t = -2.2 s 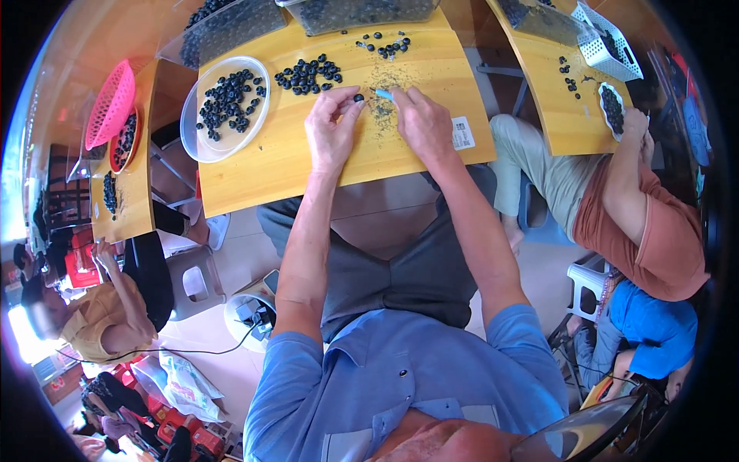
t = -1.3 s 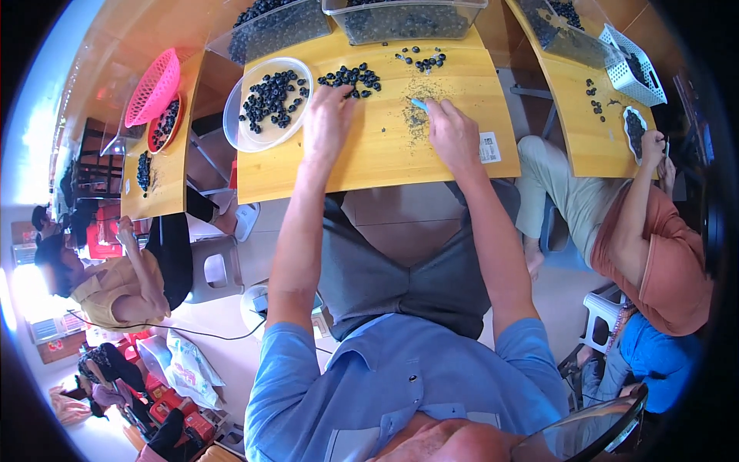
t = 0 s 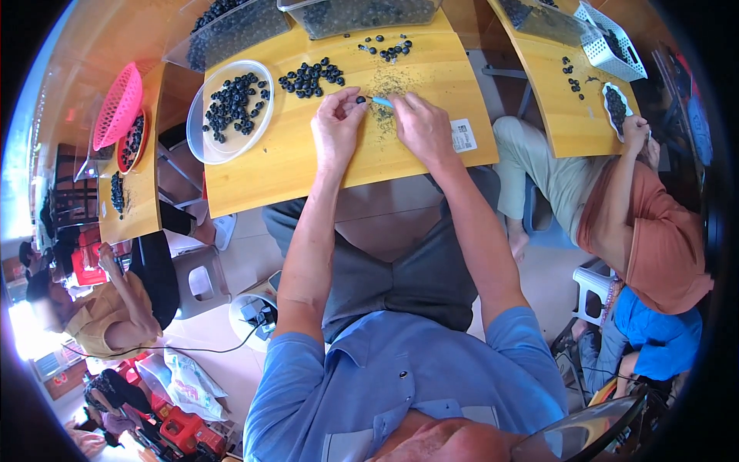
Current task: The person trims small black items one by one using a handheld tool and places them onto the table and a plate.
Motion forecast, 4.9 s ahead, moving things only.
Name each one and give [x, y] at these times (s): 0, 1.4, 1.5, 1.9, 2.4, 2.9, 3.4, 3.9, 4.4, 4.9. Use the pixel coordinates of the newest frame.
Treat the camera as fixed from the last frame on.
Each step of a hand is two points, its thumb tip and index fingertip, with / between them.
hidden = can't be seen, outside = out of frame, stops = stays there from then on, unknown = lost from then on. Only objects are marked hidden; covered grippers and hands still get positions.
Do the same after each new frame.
small black button: hidden hidden hidden hidden [329, 100] [333, 104] [350, 98] [360, 101] [367, 103] [367, 102]
left hand: [364, 103]/[356, 93] [363, 105]/[360, 97] [355, 106]/[353, 98] [243, 112]/[239, 101] [326, 102]/[322, 93] [334, 109]/[331, 100] [356, 102]/[354, 93] [365, 106]/[357, 90] [369, 110]/[360, 90] [369, 109]/[354, 86]

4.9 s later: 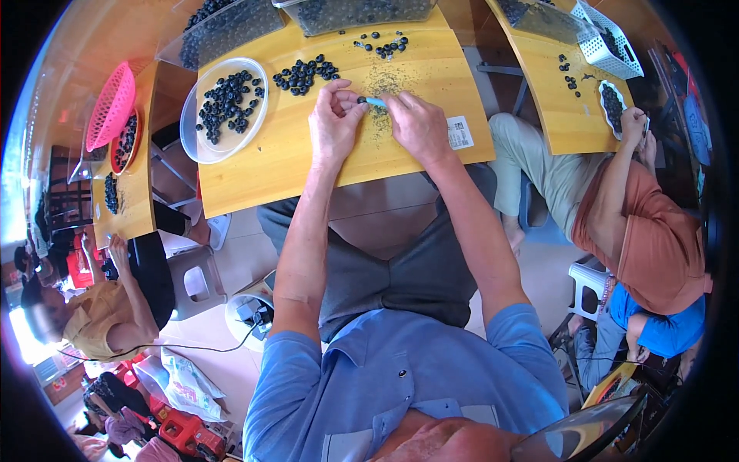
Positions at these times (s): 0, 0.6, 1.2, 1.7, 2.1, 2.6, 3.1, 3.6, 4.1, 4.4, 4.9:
small black button: [361, 99] [344, 98] hidden hidden hidden hidden hidden hidden hidden hidden hidden
small black button: hidden hidden hidden [310, 97] [327, 96] [359, 97] [362, 97] [361, 95] [361, 97] [362, 96] [349, 95]
left hand: [363, 106]/[348, 83] [343, 102]/[338, 95] [294, 102]/[297, 85] [311, 102]/[307, 92] [332, 99]/[326, 89] [363, 101]/[352, 86] [364, 104]/[355, 84] [362, 101]/[344, 80] [363, 102]/[350, 83] [364, 102]/[350, 84] [346, 98]/[342, 90]

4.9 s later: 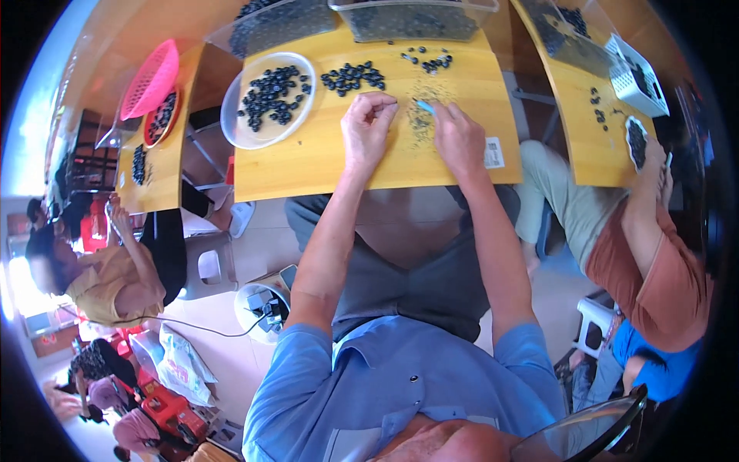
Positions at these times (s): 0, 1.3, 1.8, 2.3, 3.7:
small black button: hidden [354, 112] [355, 115] [401, 102] [406, 106]
left hand: [391, 106]/[388, 98] [349, 108]/[351, 97] [361, 116]/[361, 110] [401, 109]/[399, 98] [408, 112]/[396, 91]

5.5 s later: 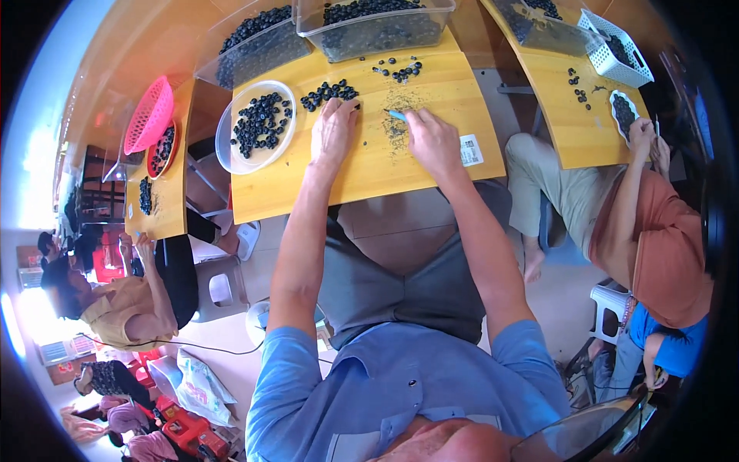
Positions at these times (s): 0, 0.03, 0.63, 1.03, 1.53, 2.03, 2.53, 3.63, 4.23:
small black button: [357, 106] [358, 108] [362, 110] [376, 118] [382, 120] [384, 120] [378, 117] [382, 120] [319, 118]
left hand: [355, 112]/[356, 99] [354, 114]/[355, 101] [366, 115]/[360, 107] [380, 122]/[373, 114] [385, 126]/[375, 108] [387, 123]/[374, 107] [381, 121]/[373, 113] [384, 124]/[372, 119] [319, 122]/[313, 117]

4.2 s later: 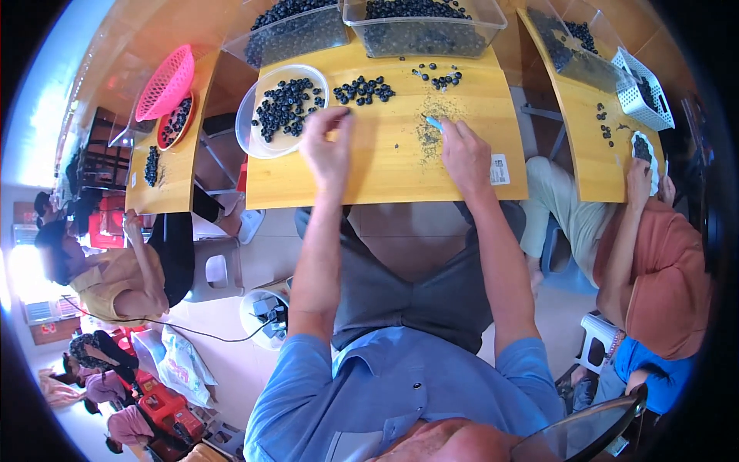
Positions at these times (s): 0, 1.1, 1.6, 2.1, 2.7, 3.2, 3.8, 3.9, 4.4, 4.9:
light blue trimming knife: [434, 124] [432, 122] [432, 121] [432, 121] [433, 121] [429, 122] [418, 126] [419, 126] [434, 130] [442, 136]
left hand: [347, 117]/[342, 111] [386, 164]/[372, 152] [384, 166]/[370, 152] [387, 170]/[378, 152] [382, 170]/[378, 146] [369, 149]/[364, 135] [357, 154]/[356, 147] [355, 155]/[355, 142] [394, 100]/[376, 74] [396, 109]/[386, 90]

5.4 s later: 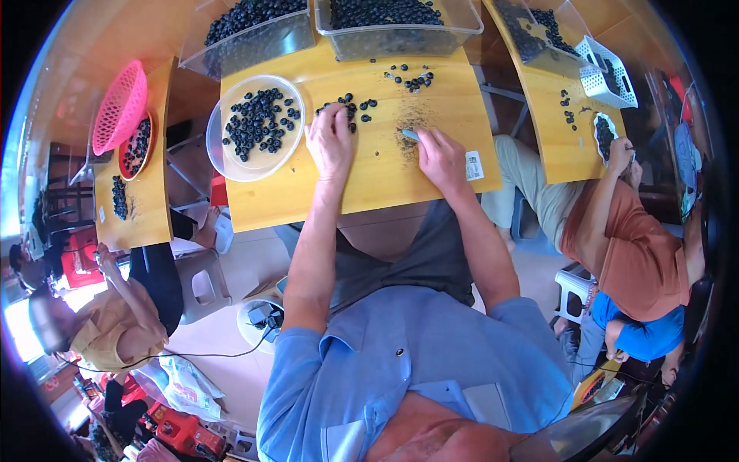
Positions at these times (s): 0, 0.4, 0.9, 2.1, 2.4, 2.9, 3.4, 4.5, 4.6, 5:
light blue trimming knife: [410, 135] [403, 136] [404, 134] [410, 141] [420, 136] [443, 134] [416, 141] [408, 149] [407, 149] [410, 143]
small black button: hidden [362, 118] [362, 117] [372, 137] [372, 138] [385, 139] [390, 140] stops
left hand: [344, 115]/[343, 109] [363, 121]/[360, 110] [366, 121]/[360, 113] [375, 140]/[373, 130] [375, 142]/[375, 131] [387, 143]/[382, 133] [392, 146]/[387, 136] stops
right hand: [421, 140]/[418, 131] [414, 142]/[413, 134] [417, 139]/[415, 131] [420, 145]/[415, 135] [423, 141]/[421, 131] [438, 140]/[435, 126] [426, 149]/[421, 132] [423, 156]/[415, 139] [425, 155]/[418, 138] [426, 152]/[420, 136]

